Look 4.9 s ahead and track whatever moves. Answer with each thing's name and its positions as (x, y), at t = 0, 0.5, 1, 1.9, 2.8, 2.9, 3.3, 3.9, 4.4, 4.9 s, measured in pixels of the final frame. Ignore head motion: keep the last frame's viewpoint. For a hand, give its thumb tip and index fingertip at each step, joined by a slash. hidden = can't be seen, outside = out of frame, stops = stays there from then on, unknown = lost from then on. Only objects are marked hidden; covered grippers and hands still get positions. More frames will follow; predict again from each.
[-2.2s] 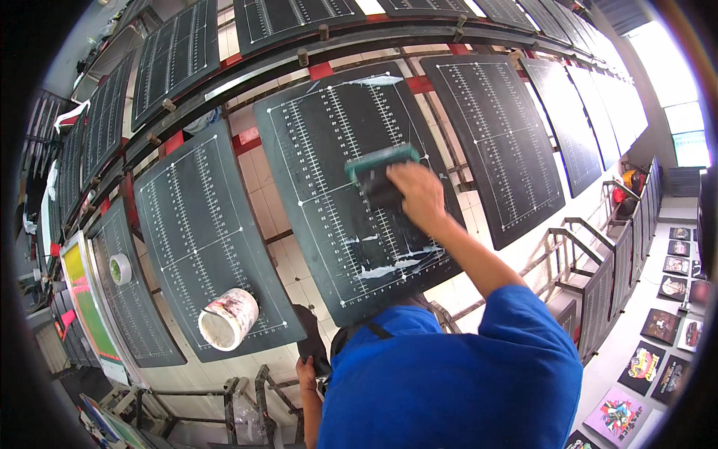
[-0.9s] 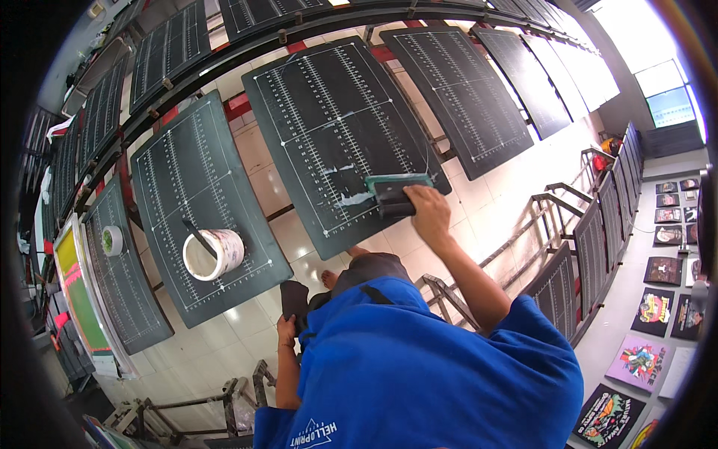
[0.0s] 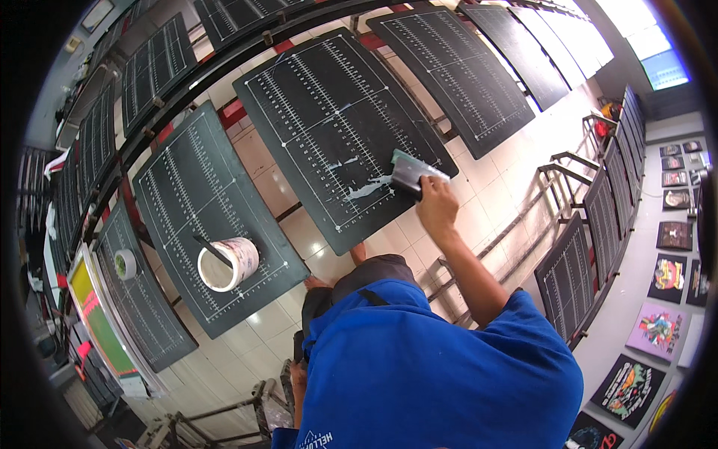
black squeegee with green blade: (415, 175) (428, 150) (338, 203) (357, 211) (346, 215) (358, 202) (367, 232) (397, 203) (307, 145) (303, 140)
dark cloth piece: (298, 346) (257, 328) (258, 315) (299, 331) (345, 343) (346, 338) (343, 330) (339, 337) (339, 335) (349, 344)
left hand: (302, 353)/(301, 350) (260, 344)/(262, 342) (255, 322)/(256, 315) (302, 337)/(303, 334) (348, 346)/(348, 345) (348, 345)/(347, 344) (357, 345)/(357, 344) (349, 349)/(347, 350) (342, 345)/(340, 344) (355, 351)/(353, 351)
right hand: (420, 201)/(425, 177) (443, 170)/(443, 156) (350, 226)/(357, 217) (387, 210)/(364, 201) (371, 208)/(348, 205) (383, 193)/(360, 188) (393, 230)/(370, 225) (424, 201)/(403, 193) (329, 149)/(313, 138) (324, 141)/(309, 131)

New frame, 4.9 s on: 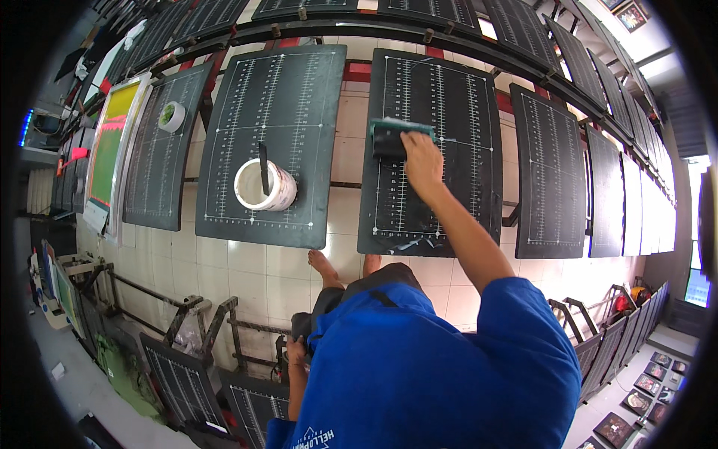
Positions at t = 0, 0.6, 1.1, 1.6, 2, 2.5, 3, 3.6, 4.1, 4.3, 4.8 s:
black squeegee with green blade: (395, 138) (398, 94) (404, 154) (455, 171) (456, 146) (291, 109) (279, 114) (375, 99) (409, 209) (411, 223) (441, 183)
dark cloth piece: (301, 327) (294, 318) (298, 320) (284, 289) (273, 310) (273, 297) (273, 320) (265, 298) (283, 302) (295, 275) (292, 313)
left hand: (302, 336)/(300, 334) (299, 337)/(297, 333) (293, 328)/(292, 326) (282, 307)/(281, 303) (273, 311)/(273, 308) (272, 312)/(272, 309) (266, 314)/(267, 312) (266, 315)/(266, 314) (279, 301)/(280, 299) (292, 289)/(292, 286) (292, 322)/(291, 321)
right hand: (411, 152)/(405, 135) (421, 100)/(410, 89) (434, 162)/(418, 148) (471, 173)/(468, 169) (467, 158)/(465, 157) (296, 109)/(306, 95) (296, 118)/(298, 111) (393, 108)/(394, 96) (433, 222)/(423, 205) (437, 231)/(425, 217) (454, 179)/(450, 175)

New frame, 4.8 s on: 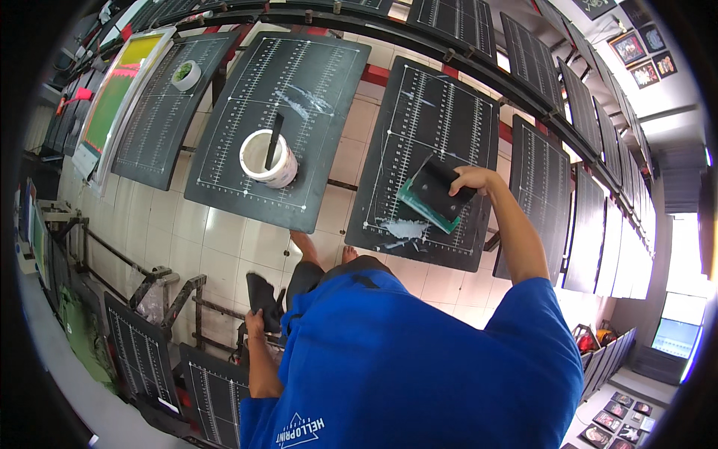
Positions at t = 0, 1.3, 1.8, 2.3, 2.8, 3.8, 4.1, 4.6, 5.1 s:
black squeegee with green blade: (436, 193) (326, 59) (428, 80) (426, 205) (408, 221) (442, 243) (438, 204) (444, 100) (449, 213)
dark cloth piece: (263, 299) (259, 298) (269, 286) (274, 309) (265, 286) (260, 284) (268, 268) (274, 280) (282, 275)
left hand: (261, 307)/(260, 307) (254, 293)/(254, 292) (267, 303)/(267, 301) (274, 319)/(274, 318) (261, 291)/(261, 290) (255, 285)/(257, 284) (260, 282)/(261, 281) (266, 288)/(266, 287) (274, 285)/(274, 283)
right hand: (450, 191)/(445, 188) (340, 60)/(345, 58) (441, 86)/(444, 77) (446, 221)/(440, 202) (419, 239)/(415, 221) (453, 267)/(453, 247) (445, 226)/(447, 206) (461, 108)/(455, 98) (458, 235)/(460, 212)

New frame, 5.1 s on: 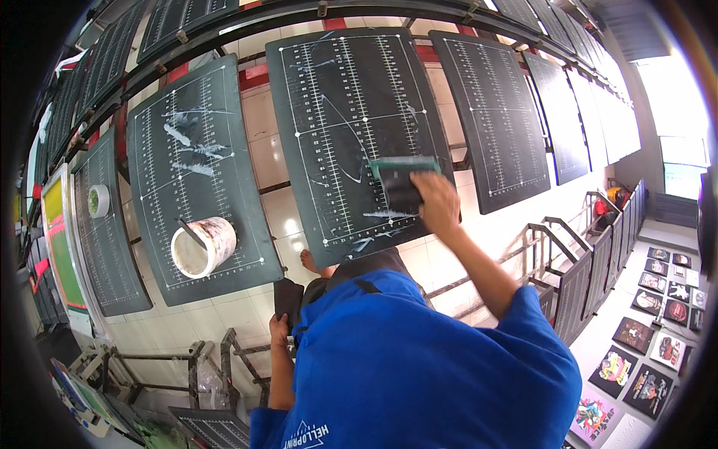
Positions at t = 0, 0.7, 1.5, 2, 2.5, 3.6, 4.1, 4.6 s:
black squeegee with green blade: (404, 182) (393, 122) (341, 194) (367, 126) (176, 172) (233, 176) (361, 173) (349, 259)
dark cloth piece: (287, 301) (273, 306) (269, 298) (301, 347) (311, 327) (295, 330) (280, 320) (265, 289)
left hand: (286, 314)/(286, 312) (273, 322)/(274, 318) (273, 316)/(273, 312) (296, 342)/(295, 340) (327, 345)/(325, 344) (301, 339)/(301, 335) (281, 327)/(280, 323) (266, 297)/(267, 293)
right hand: (425, 199)/(414, 177) (418, 136)/(408, 118) (351, 196)/(352, 196) (382, 137)/(379, 134) (178, 170)/(186, 152) (256, 174)/(257, 165) (390, 188)/(377, 169) (371, 271)/(354, 256)

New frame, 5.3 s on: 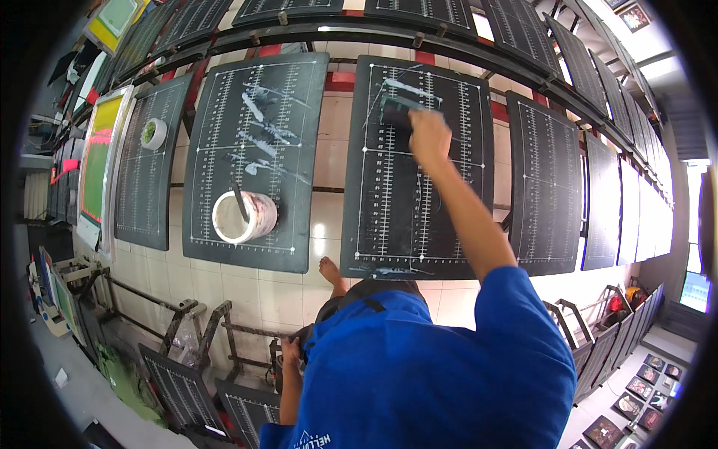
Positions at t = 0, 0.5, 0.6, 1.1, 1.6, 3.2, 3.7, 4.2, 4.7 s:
black squeegee with green blade: (404, 112) (460, 79) (431, 66) (386, 179) (435, 158) (393, 112) (398, 264) (349, 144) (288, 83)
dark cloth piece: (302, 338) (309, 305) (310, 307) (314, 323) (303, 307) (285, 296) (282, 286) (292, 312) (307, 330)
left hand: (299, 337)/(297, 337) (308, 324)/(308, 323) (308, 330)/(308, 329) (307, 318)/(307, 315) (306, 326)/(306, 324) (284, 310)/(285, 308) (280, 291)/(281, 287) (292, 318)/(293, 315) (307, 344)/(306, 342)
right hand: (422, 130)/(413, 115) (465, 96)/(470, 93) (441, 84)/(444, 84) (410, 187)/(397, 174) (451, 165)/(443, 162) (414, 124)/(408, 108) (426, 273)/(416, 257) (373, 152)/(368, 142) (306, 81)/(297, 72)

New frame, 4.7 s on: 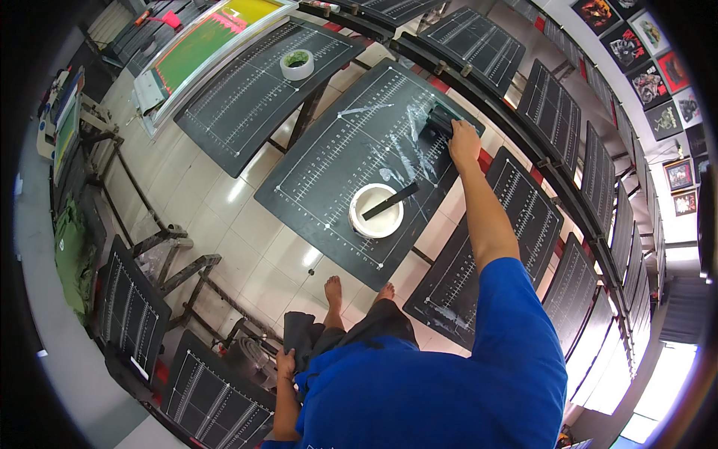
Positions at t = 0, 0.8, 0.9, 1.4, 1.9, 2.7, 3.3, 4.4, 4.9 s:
black squeegee with green blade: (440, 125) (470, 318) (464, 318) (446, 287) (454, 303) (508, 312) (496, 350) (522, 296) (529, 241)
dark cloth piece: (298, 335) (302, 277) (306, 272) (320, 284) (339, 341) (386, 381) (362, 388) (310, 324) (317, 327)
left hand: (293, 348)/(291, 345) (297, 282)/(296, 280) (303, 274)/(303, 273) (308, 292)/(310, 291) (349, 349)/(338, 342) (394, 396)/(397, 397) (364, 392)/(361, 394) (301, 331)/(296, 334) (305, 340)/(300, 342)
right hand: (454, 135)/(452, 122) (470, 341)/(479, 324) (459, 340)/(470, 324) (464, 307)/(456, 291) (476, 301)/(461, 297) (526, 310)/(518, 305) (504, 359)/(505, 349) (531, 304)/(534, 291) (534, 260)/(535, 250)

